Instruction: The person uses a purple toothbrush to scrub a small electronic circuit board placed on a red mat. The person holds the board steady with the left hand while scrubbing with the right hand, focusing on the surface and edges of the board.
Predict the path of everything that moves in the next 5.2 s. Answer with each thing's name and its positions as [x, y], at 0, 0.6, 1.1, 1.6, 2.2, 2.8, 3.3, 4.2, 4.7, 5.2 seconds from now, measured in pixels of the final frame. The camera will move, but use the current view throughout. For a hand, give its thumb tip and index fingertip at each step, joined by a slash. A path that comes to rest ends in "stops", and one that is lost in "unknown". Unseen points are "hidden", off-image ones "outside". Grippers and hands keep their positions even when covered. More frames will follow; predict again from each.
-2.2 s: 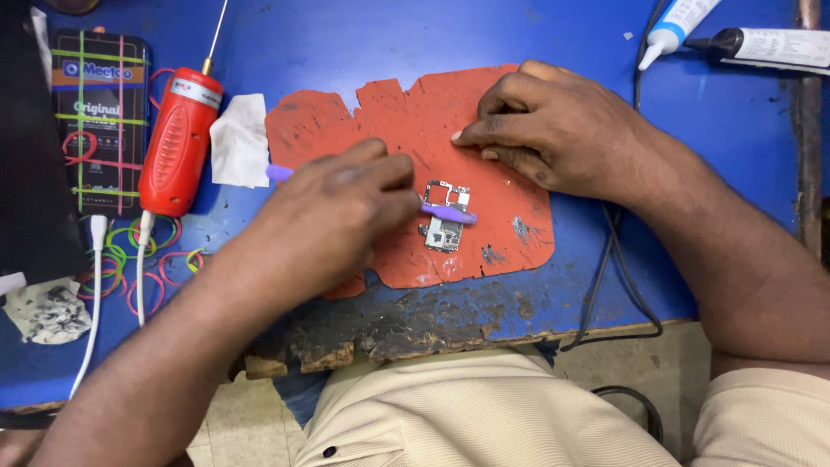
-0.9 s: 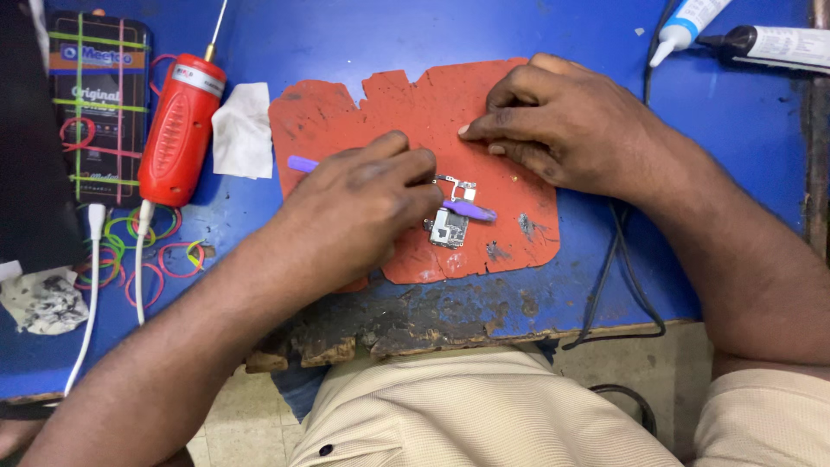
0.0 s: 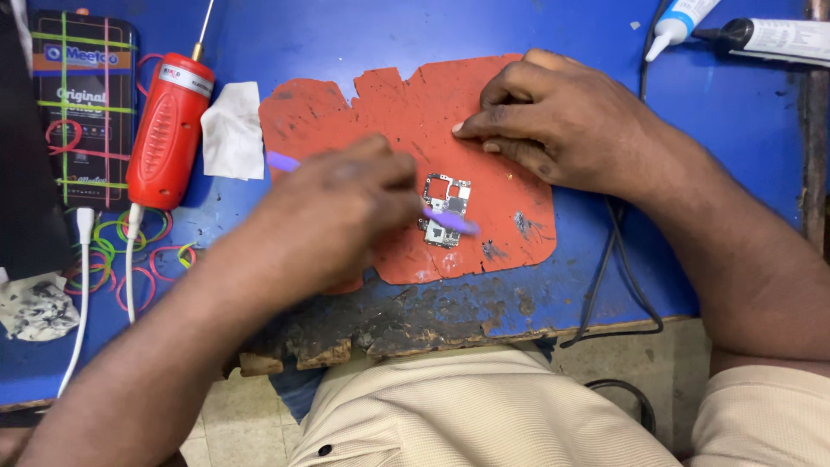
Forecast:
purple toothbrush: [437, 217] [433, 212] [431, 219] [437, 224] [434, 227] [426, 229] [411, 202] [412, 188] [435, 193] [442, 179]
left hand: [378, 228]/[408, 210] [373, 227]/[413, 207] [360, 231]/[407, 212] [368, 240]/[412, 212] [367, 236]/[410, 213] [361, 228]/[400, 211] [353, 209]/[382, 198] [356, 204]/[385, 189] [376, 219]/[405, 184] [390, 202]/[411, 179]

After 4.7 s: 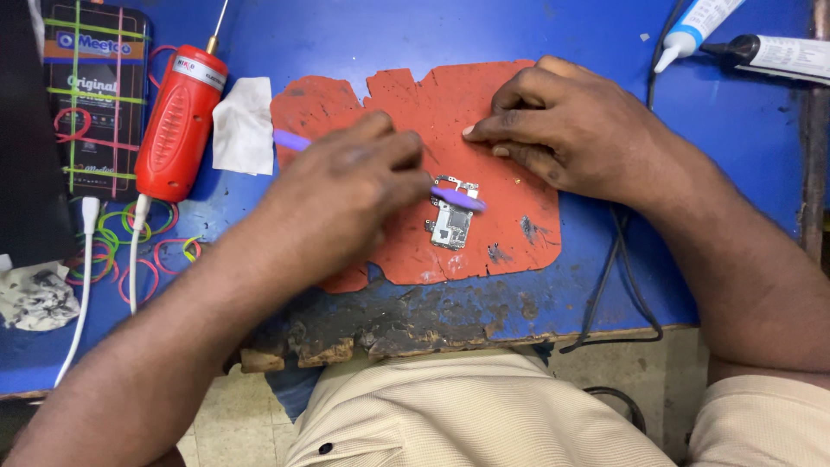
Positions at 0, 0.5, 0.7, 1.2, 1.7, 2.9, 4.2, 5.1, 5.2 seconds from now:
purple toothbrush: [444, 195] [451, 181] [439, 176] [459, 202] [433, 192] [458, 210] [425, 211] stops
left hand: [383, 219]/[414, 185] [398, 202]/[420, 180] [381, 197]/[407, 179] [401, 211]/[420, 200] [379, 207]/[410, 191] [409, 219]/[441, 200] [371, 223]/[398, 207] [386, 214]/[400, 206] [387, 209]/[401, 201]

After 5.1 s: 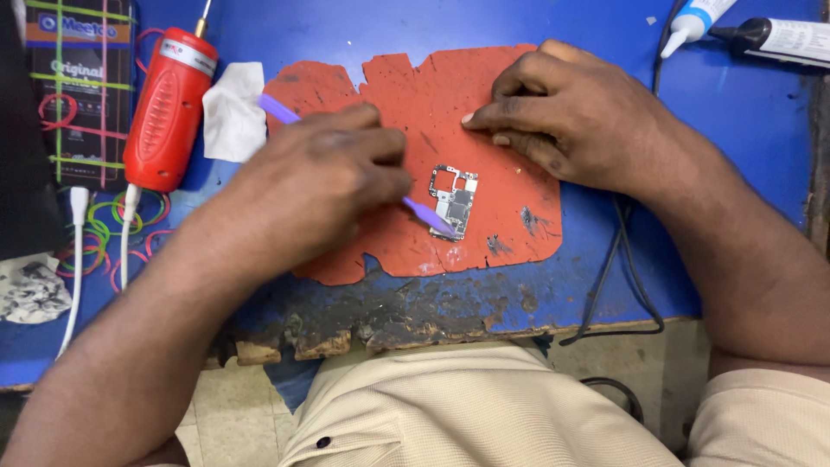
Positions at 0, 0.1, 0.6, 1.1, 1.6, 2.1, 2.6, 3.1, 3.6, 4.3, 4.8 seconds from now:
purple toothbrush: [419, 209] [419, 204] [431, 212] [414, 201] [410, 178] [433, 207] [419, 183] [432, 199] [444, 192] [456, 210] [432, 177]
left hand: [383, 204]/[397, 196] [384, 198]/[398, 190] [394, 198]/[405, 187] [374, 176]/[382, 175] [379, 173]/[383, 166] [393, 178]/[401, 176] [374, 175]/[388, 166] [393, 186]/[405, 178] [406, 178]/[401, 179] [421, 195]/[421, 184] [406, 174]/[402, 167]

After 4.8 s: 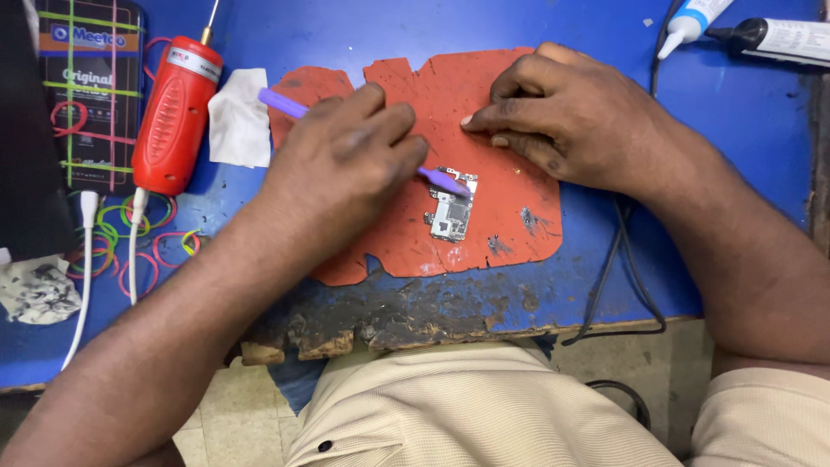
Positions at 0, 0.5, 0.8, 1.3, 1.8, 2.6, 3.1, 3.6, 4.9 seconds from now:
purple toothbrush: [432, 176] [456, 193] [458, 197] [430, 181] [444, 207] [444, 220] [424, 197] [443, 213] [420, 188]
left hand: [406, 174]/[402, 167] [413, 187]/[409, 178] [416, 188]/[413, 184] [404, 183]/[402, 173] [408, 202]/[411, 191] [403, 209]/[414, 199] [397, 194]/[397, 183] [397, 203]/[405, 192] [398, 166]/[400, 160]

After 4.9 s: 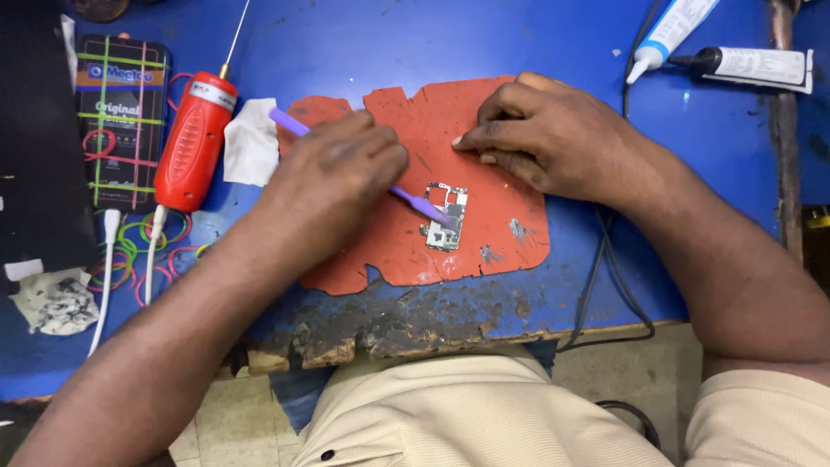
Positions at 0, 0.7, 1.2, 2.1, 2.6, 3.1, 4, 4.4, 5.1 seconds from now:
purple toothbrush: [415, 202] [430, 220] [428, 219] [449, 209] [428, 190] [422, 206] [416, 201] [432, 214] [416, 208]
left hand: [395, 183]/[396, 177] [398, 188]/[395, 186] [401, 195]/[408, 193] [418, 205]/[413, 199] [408, 185]/[406, 177] [403, 198]/[406, 189] [390, 187]/[390, 185] [395, 196]/[399, 190] [392, 197]/[394, 189]
right hand: [486, 164]/[462, 148] [477, 143]/[469, 129] [445, 131]/[462, 107] [465, 137]/[472, 110] [458, 134]/[468, 113] [453, 133]/[463, 111] stops

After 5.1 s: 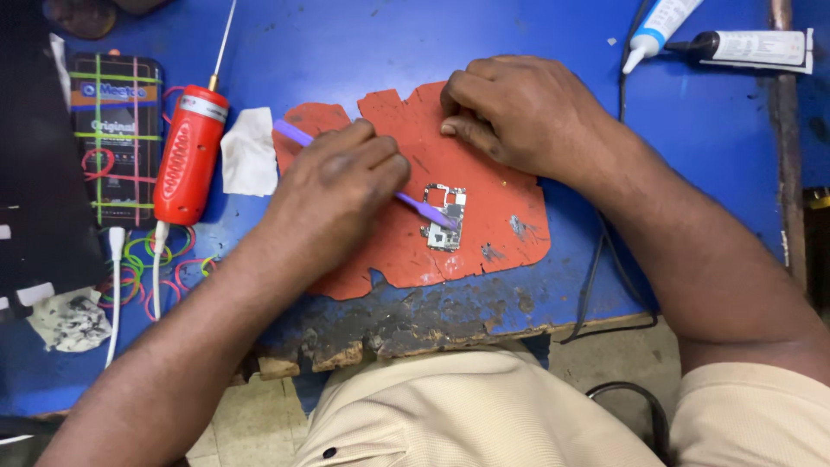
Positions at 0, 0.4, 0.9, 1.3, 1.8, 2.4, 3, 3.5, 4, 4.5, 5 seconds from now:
purple toothbrush: [418, 206] [425, 208] [418, 207] [426, 214] [423, 200] [417, 190] [427, 191] [446, 204] [442, 198] [429, 193] [447, 224]
left hand: [392, 196]/[394, 188] [393, 195]/[395, 187] [390, 196]/[392, 193] [392, 195]/[397, 188] [392, 189]/[393, 186] [392, 177]/[389, 175] [403, 180]/[402, 178] [416, 188]/[413, 184] [415, 182]/[415, 179] [406, 185]/[404, 178] [412, 209]/[412, 201]

